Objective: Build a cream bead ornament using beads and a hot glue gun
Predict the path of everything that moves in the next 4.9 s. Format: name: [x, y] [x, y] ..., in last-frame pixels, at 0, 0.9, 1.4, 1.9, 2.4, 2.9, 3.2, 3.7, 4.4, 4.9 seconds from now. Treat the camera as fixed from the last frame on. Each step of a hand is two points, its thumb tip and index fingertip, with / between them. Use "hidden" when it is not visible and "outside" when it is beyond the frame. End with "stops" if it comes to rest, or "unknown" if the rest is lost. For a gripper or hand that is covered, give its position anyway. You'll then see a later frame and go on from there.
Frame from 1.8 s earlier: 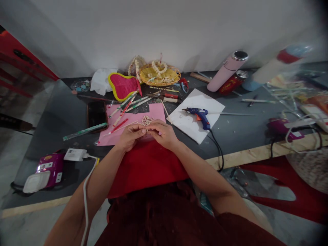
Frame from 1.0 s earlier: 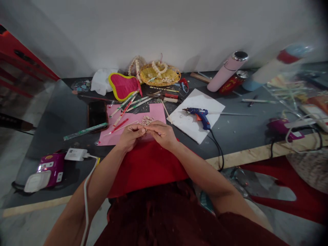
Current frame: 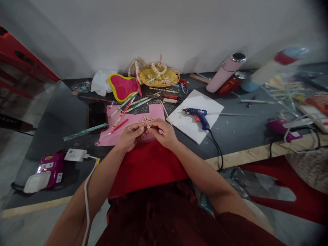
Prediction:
left hand: [145, 128]/[147, 128] [142, 124]/[142, 132] [147, 132]/[148, 130] [145, 128]/[146, 125] [146, 128]/[147, 129] [147, 129]/[148, 128] [146, 129]/[147, 129] [146, 130]/[148, 127] [146, 130]/[147, 131] [144, 127]/[145, 127]

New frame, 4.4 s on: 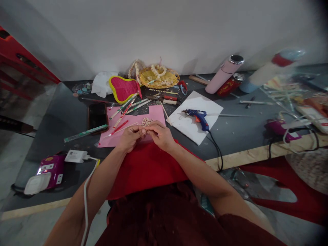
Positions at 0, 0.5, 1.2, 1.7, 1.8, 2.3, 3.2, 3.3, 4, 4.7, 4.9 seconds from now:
cream bead ornament: [144, 130] [146, 127] [141, 131] [141, 129] [141, 129] [141, 126] stops
blue hot glue gun: [198, 115] [198, 115] [198, 115] [196, 110] [187, 114] [165, 126] [164, 126] [164, 126] [164, 126] [196, 110] [195, 113]
left hand: [146, 131]/[147, 132] [144, 128]/[145, 128] [142, 128]/[143, 129] [141, 128]/[143, 127] [140, 127]/[142, 127] [140, 124]/[140, 127] [140, 124]/[138, 128] [140, 124]/[138, 128] [140, 125]/[140, 129] [139, 124]/[140, 124] [138, 124]/[140, 125]
right hand: [149, 131]/[143, 129] [152, 129]/[148, 121] [200, 121]/[205, 123] [193, 118]/[192, 118] [181, 125]/[181, 119] [165, 132]/[163, 132] [164, 133]/[162, 132] [164, 133]/[162, 132] [164, 133]/[163, 132] [195, 108]/[194, 117] [196, 111]/[202, 117]

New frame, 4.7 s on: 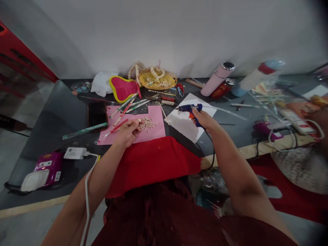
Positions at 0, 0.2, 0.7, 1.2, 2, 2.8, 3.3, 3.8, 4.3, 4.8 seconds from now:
cream bead ornament: [140, 123] [140, 123] [140, 122] [143, 124] [145, 125] stops
small cream bead: hidden hidden hidden [153, 122] [149, 124] [147, 125] [147, 126] [148, 126] hidden hidden
left hand: [139, 122]/[140, 122] [139, 122]/[140, 123] [139, 122]/[140, 123] [142, 124]/[143, 125] [145, 126]/[146, 126] [145, 127]/[146, 128] stops
right hand: [192, 108]/[191, 117] [193, 112]/[198, 117] [158, 123]/[155, 122] [154, 123]/[152, 123] [151, 125]/[150, 125] [150, 127]/[149, 127] [149, 129]/[145, 123] [149, 128]/[146, 125] stops

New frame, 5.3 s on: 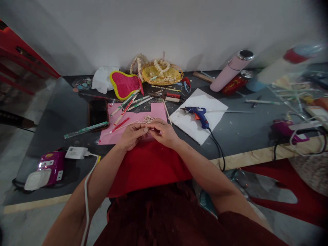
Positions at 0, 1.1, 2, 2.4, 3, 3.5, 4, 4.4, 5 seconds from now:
cream bead ornament: [148, 128] [147, 130] [147, 127] [147, 127] [145, 125] [145, 125] [144, 124] [141, 124] [140, 122]
blue hot glue gun: [198, 113] [198, 113] [198, 113] [198, 113] [198, 113] [199, 114] [198, 112] [204, 109] [165, 125]
left hand: [149, 129]/[150, 129] [147, 129]/[148, 132] [147, 130]/[149, 129] [147, 129]/[150, 128] [143, 124]/[146, 125] [144, 125]/[145, 127] [142, 124]/[143, 125] [140, 125]/[141, 125] [138, 120]/[139, 122]
right hand: [150, 131]/[145, 127] [149, 134]/[145, 129] [150, 132]/[147, 128] [150, 131]/[147, 128] [163, 118]/[159, 114] [205, 115]/[209, 114] [199, 116]/[203, 120] [207, 108]/[204, 114] [167, 130]/[162, 130]

